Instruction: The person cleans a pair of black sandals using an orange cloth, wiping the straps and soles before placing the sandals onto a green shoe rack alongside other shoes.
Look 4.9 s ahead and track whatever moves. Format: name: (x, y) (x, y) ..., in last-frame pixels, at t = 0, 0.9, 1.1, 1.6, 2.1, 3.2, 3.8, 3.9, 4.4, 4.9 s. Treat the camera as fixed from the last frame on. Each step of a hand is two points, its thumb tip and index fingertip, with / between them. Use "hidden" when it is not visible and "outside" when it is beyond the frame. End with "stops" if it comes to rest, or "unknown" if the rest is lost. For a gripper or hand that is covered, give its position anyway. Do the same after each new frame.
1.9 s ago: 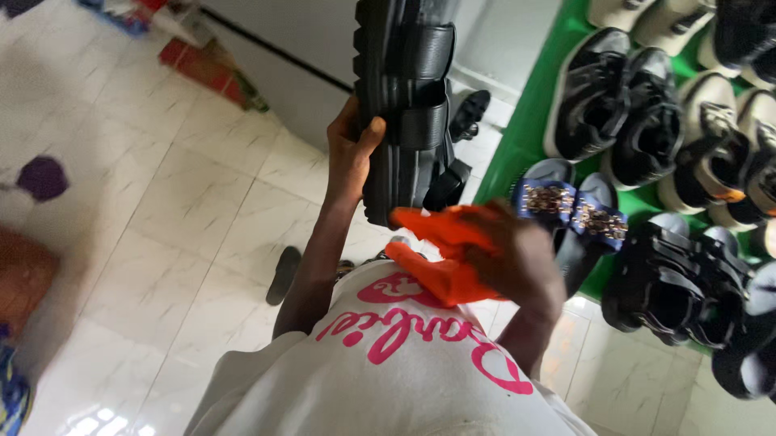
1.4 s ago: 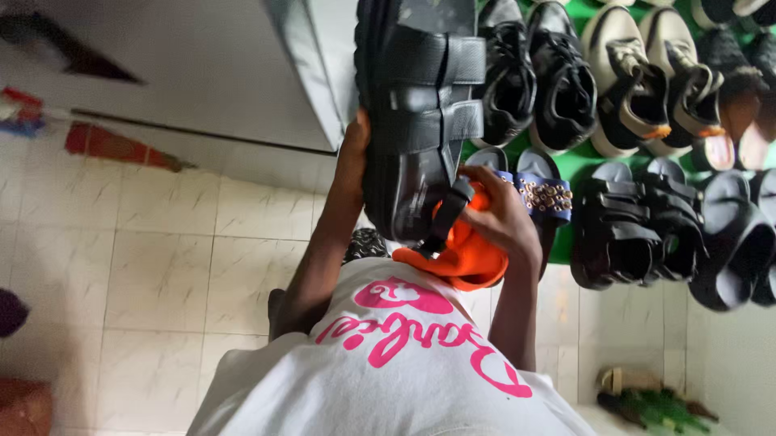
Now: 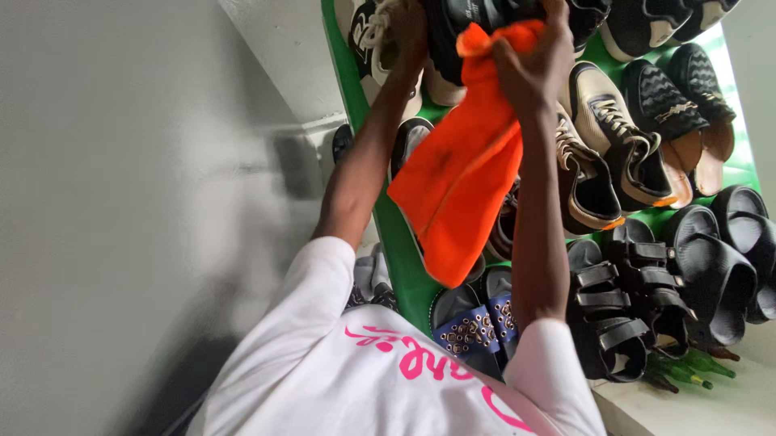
orange cloth: (467, 157) (455, 153) (460, 205) (440, 408) outside outside outside outside outside outside
black buckled platform sandal: (479, 18) (459, 32) hidden hidden hidden hidden hidden hidden hidden hidden
right hand: (505, 42)/outside (500, 54)/(542, 21) (508, 149)/(510, 119) (467, 380)/(458, 365) outside outside outside outside outside outside

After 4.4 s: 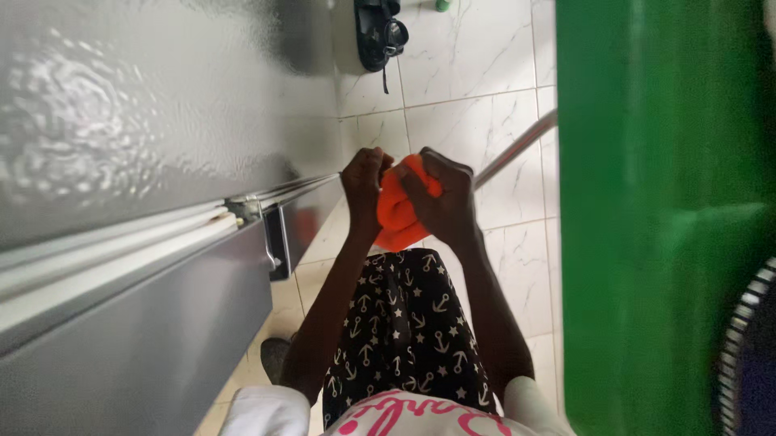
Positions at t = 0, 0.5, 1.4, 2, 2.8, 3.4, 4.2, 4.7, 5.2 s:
orange cloth: (403, 206) (415, 179) (425, 168) (437, 150) (425, 156) (378, 175) (390, 158) (401, 184) (403, 182)
black buckled platform sandal: (377, 31) (377, 31) (377, 31) (377, 31) (377, 31) (359, 5) (374, 104) (351, 184) (405, 253)
left hand: (378, 152)/(388, 166) (367, 133)/(378, 147) (362, 104)/(378, 115) (374, 108)/(389, 117) (357, 104)/(365, 101) (365, 89)/(376, 91) (364, 78)/(373, 78) (373, 98)/(381, 102) (378, 111)/(370, 113)
right hand: (404, 170)/(418, 179) (421, 146)/(429, 142) (436, 122)/(438, 113) (466, 101)/(462, 73) (388, 125)/(397, 100) (389, 119)/(396, 110) (391, 108)/(385, 106) (388, 128)/(387, 136) (402, 124)/(402, 134)

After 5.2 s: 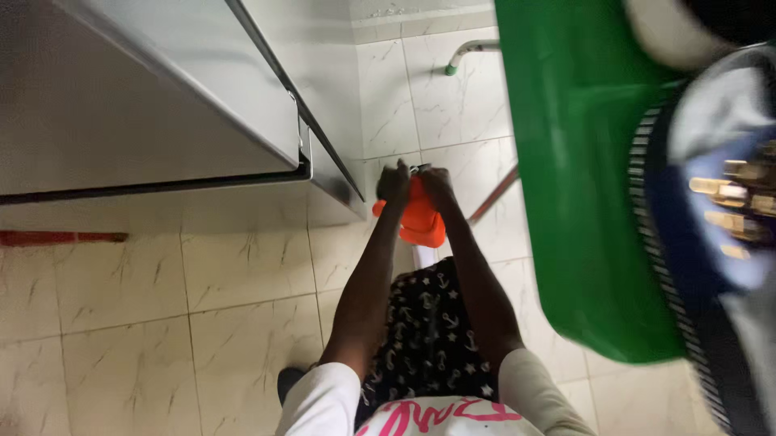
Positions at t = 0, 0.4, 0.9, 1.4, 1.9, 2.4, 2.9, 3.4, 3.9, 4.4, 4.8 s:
orange cloth: (418, 218) (454, 253) (493, 387) outside outside outside outside hidden hidden hidden hidden
black buckled platform sandal: (400, 183) (518, 238) outside hidden hidden hidden hidden hidden hidden hidden hidden
left hand: (400, 156)/(393, 160) (436, 165)/(442, 185) (432, 288)/(439, 293) (421, 333)/(408, 325) outside outside outside outside unknown
right hand: (419, 165)/(419, 174) (446, 217)/(459, 220) (472, 347)/(486, 342) outside outside outside outside unknown

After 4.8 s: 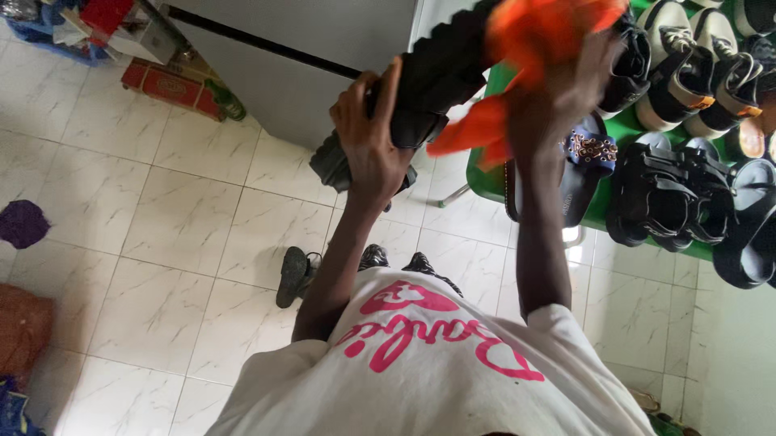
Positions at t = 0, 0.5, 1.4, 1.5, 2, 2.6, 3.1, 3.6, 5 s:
orange cloth: (527, 67) (490, 120) (483, 235) (485, 228) (495, 191) (492, 106) outside outside outside
black buckled platform sandal: (412, 97) (437, 79) (447, 72) (463, 75) (519, 41) outside outside outside outside
left hand: (426, 114)/(393, 64) (404, 120)/(400, 56) (422, 67)/(396, 24) (431, 73)/(413, 40) (480, 33)/outside outside outside outside outside
right hand: (516, 69)/(512, 37) (507, 83)/(511, 62) (480, 221)/(490, 198) (475, 213)/(501, 178) (525, 151)/(538, 124) outside outside outside outside

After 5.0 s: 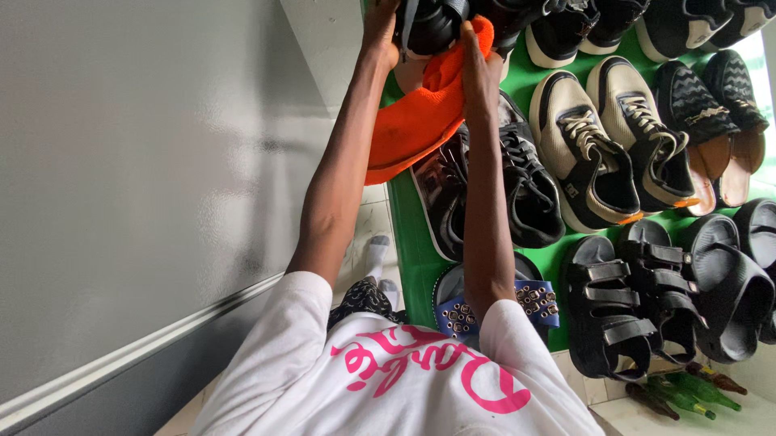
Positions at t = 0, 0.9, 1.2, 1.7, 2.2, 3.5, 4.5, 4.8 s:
black buckled platform sandal: (515, 10) (513, 8) (526, 4) outside outside outside outside outside
black buckled platform sandal: (430, 22) (431, 22) (435, 19) (428, 2) outside outside outside outside
left hand: outside (412, 16)/(403, 2) (415, 12)/(410, 1) outside outside outside (422, 2)/(381, 4) outside
right hand: (469, 29)/(460, 45) (507, 32)/(485, 47) (523, 26)/(496, 43) (507, 28)/(488, 59) (500, 17)/(481, 53) (497, 22)/(481, 60) (472, 39)/(524, 2) (474, 34)/(517, 15)

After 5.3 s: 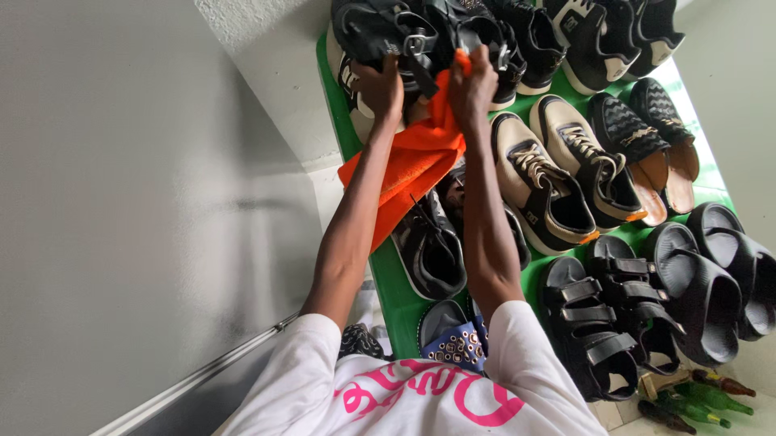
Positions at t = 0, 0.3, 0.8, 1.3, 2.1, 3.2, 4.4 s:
orange cloth: (415, 157) (416, 155) (417, 159) (439, 168) (434, 166) (424, 171) (429, 173)
black buckled platform sandal: (467, 27) (467, 14) (457, 28) (475, 55) (490, 49) (459, 36) (479, 55)
black buckled platform sandal: (386, 39) (385, 44) (384, 38) (381, 66) (399, 54) (393, 56) (397, 61)
left hand: (395, 52)/(352, 57) (388, 60)/(370, 61) (406, 46)/(360, 35) (468, 67)/(463, 43) (425, 54)/(377, 29) (397, 69)/(361, 61) (400, 82)/(394, 76)
right hand: (462, 58)/(466, 61) (450, 40)/(459, 48) (438, 64)/(451, 55) (485, 99)/(487, 96) (499, 94)/(493, 100) (472, 77)/(484, 100) (469, 99)/(483, 121)

